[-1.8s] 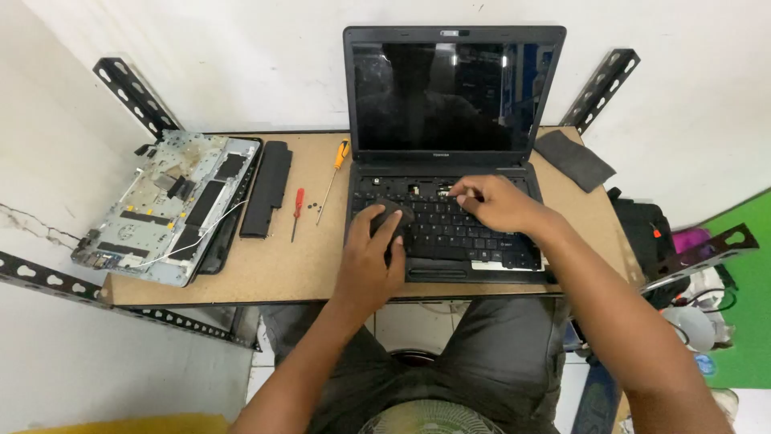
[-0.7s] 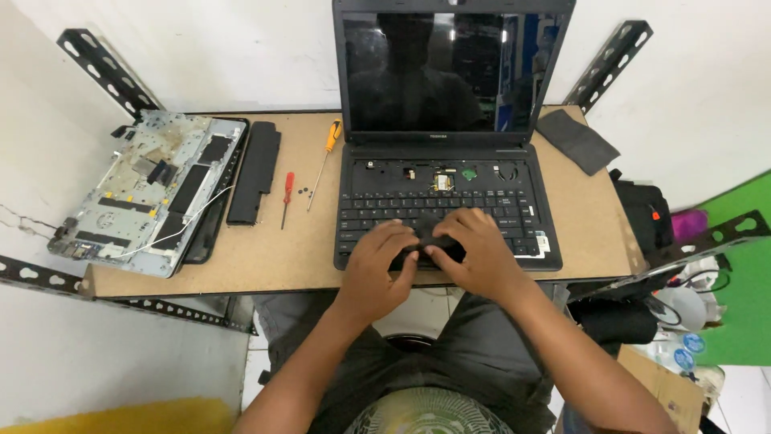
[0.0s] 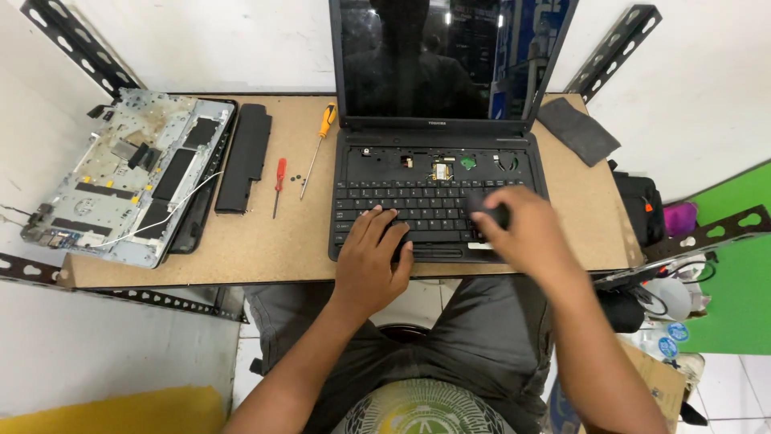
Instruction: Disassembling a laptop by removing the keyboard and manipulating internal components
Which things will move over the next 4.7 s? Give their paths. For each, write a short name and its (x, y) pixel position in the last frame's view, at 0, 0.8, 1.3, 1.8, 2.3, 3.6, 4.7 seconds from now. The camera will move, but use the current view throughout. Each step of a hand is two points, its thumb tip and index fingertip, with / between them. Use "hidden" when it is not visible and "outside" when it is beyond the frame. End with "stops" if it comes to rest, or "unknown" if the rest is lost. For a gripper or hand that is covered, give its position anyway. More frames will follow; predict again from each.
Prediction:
black laptop keyboard: (436, 216) (441, 208) (448, 212) (443, 213) (443, 211) (443, 212) (455, 205)
dark gray cloth strip: (489, 213) (435, 228) (370, 199) (454, 223) (365, 212) (462, 209) (535, 221)
left hand: (409, 242)/(408, 226) (409, 229)/(411, 219) (380, 212)/(382, 209) (440, 227)/(456, 202) (341, 231)/(351, 219) (428, 237)/(418, 217) (435, 249)/(427, 181)
right hand: (480, 221)/(486, 213) (425, 230)/(417, 213) (443, 227)/(438, 205) (447, 234)/(447, 195) (438, 229)/(436, 204) (454, 212)/(455, 202) (541, 223)/(534, 211)

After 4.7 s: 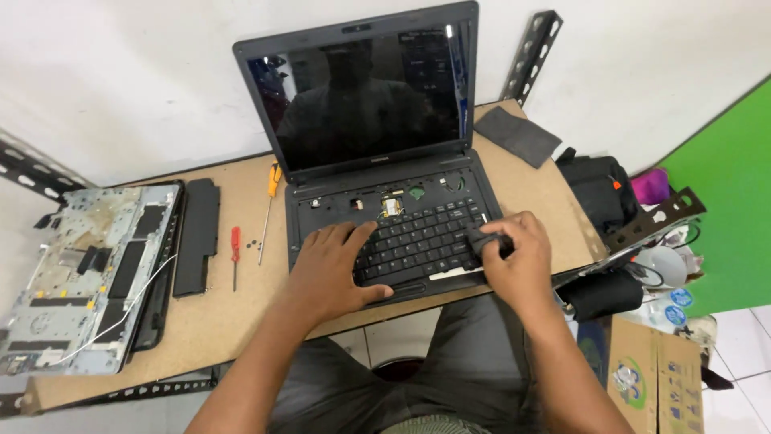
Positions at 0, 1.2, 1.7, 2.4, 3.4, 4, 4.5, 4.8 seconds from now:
black laptop keyboard: (398, 246) (194, 252) (148, 258) (164, 253) (174, 260) stops
dark gray cloth strip: (487, 240) (509, 244) (507, 241) (504, 242) (513, 190) (503, 181) (498, 184) (493, 187)
left hand: (393, 290)/(373, 224) (218, 292)/(150, 303) (189, 277)/(127, 301) (208, 265)/(128, 264) (331, 268)/(321, 257) (363, 275)/(341, 256) stops
right hand: (494, 241)/(483, 231) (517, 236)/(514, 228) (514, 233)/(517, 226) (513, 237)/(512, 228) (525, 192)/(522, 176) (531, 190)/(513, 163) (496, 185)/(502, 171) (489, 197)/(495, 176)

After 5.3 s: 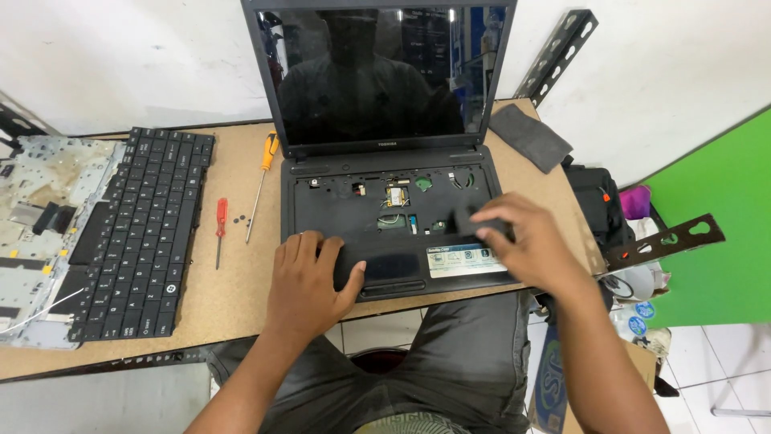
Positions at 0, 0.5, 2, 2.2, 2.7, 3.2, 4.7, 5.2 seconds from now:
dark gray cloth strip: (478, 222) (374, 238) (361, 237) (369, 235) (356, 247) (348, 235) (332, 233) (339, 233)
left hand: (360, 264)/(338, 246) (357, 265)/(336, 246) (363, 260)/(339, 248) (362, 244)/(345, 242) (366, 247)/(358, 246) (355, 251)/(355, 230) (340, 260)/(337, 237) (343, 258)/(339, 236)
right hand: (483, 234)/(471, 221) (378, 251)/(371, 247) (452, 248)/(445, 242) (498, 240)/(494, 230) (497, 238)/(496, 231) (476, 183)/(474, 171) (471, 173)/(465, 174) (475, 169)/(467, 172)

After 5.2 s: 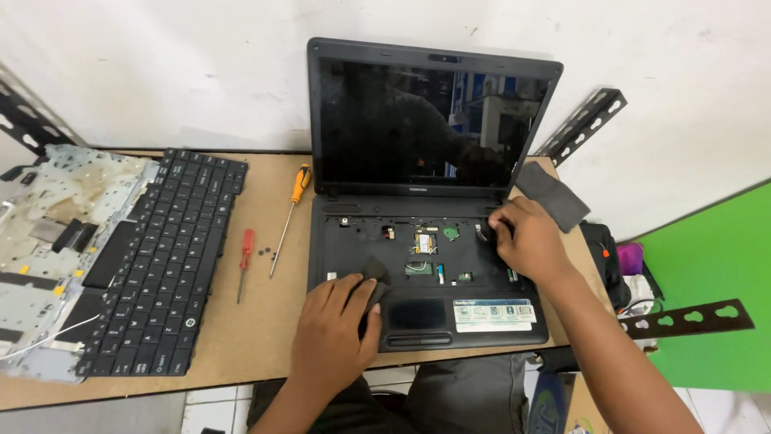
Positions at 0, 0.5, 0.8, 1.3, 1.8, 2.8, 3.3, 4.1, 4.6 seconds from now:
dark gray cloth strip: (373, 281) (373, 281) (374, 280) (374, 282) (373, 283) (374, 285) (381, 288) (307, 237) (294, 246)
left hand: (376, 308)/(373, 284) (378, 309)/(373, 284) (377, 309)/(372, 286) (376, 310)/(373, 286) (377, 310)/(372, 286) (380, 309)/(375, 284) (397, 324)/(384, 285) (299, 254)/(295, 237) (279, 257)/(295, 243)
right hand: (502, 224)/(495, 226) (504, 224)/(499, 229) (510, 223)/(503, 221) (499, 220)/(504, 225) (505, 229)/(502, 229) (530, 218)/(523, 220) (502, 283)/(502, 272) (465, 286)/(483, 294) (500, 273)/(479, 272)

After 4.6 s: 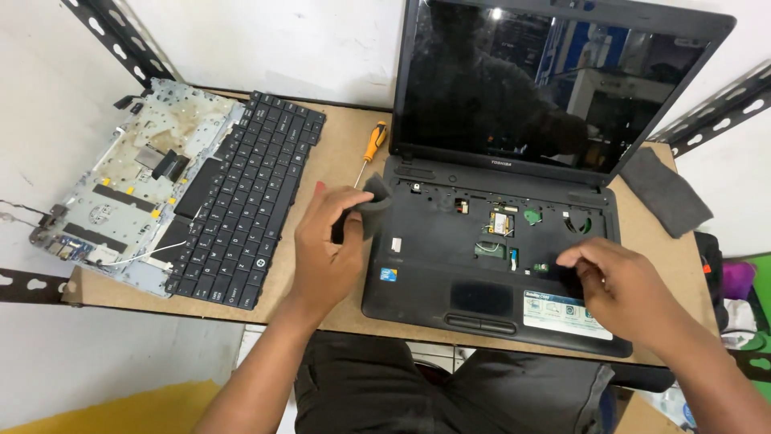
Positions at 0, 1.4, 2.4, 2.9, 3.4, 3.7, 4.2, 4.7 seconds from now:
dark gray cloth strip: (370, 206) (463, 239) (637, 242) (674, 298) (698, 288) (706, 283) (640, 292) (627, 286)
left hand: (353, 215)/(373, 202) (431, 300)/(424, 275) (430, 302)/(421, 276) (439, 300)/(427, 269) (441, 302)/(430, 275) (440, 301)/(429, 276) (474, 342)/(442, 259) (490, 343)/(459, 267)
right hand: (587, 271)/(560, 264) (462, 246)/(455, 231) (613, 235)/(631, 241) (620, 286)/(615, 281) (662, 283)/(643, 287) (657, 275)/(656, 282) (595, 287)/(602, 280) (591, 276)/(603, 281)

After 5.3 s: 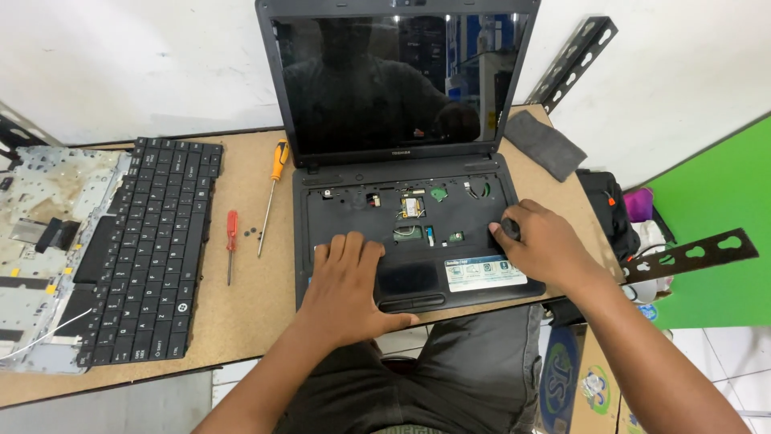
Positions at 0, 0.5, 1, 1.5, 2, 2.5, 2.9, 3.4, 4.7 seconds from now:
dark gray cloth strip: (510, 228) (513, 205) (522, 185) (520, 181) (520, 190) (522, 178) stops
small red screwdriver: (231, 241) (231, 241) (231, 240) (230, 238) (230, 236) (226, 215) (379, 177) (405, 194) (383, 209)
left hand: (416, 323)/(379, 257) (417, 323)/(377, 259) (258, 179)/(264, 166) (244, 208)/(245, 201) (227, 218)/(214, 224) (226, 207)/(224, 208) (382, 181)/(380, 173) (410, 191)/(402, 179) (386, 206)/(379, 200)
right hand: (495, 226)/(505, 234) (496, 208)/(505, 202) (507, 181)/(519, 187) (525, 174)/(520, 167) (530, 195)/(532, 172) (554, 180)/(556, 155) (468, 204)/(470, 170) (395, 210)/(394, 190) (381, 222)/(370, 208)

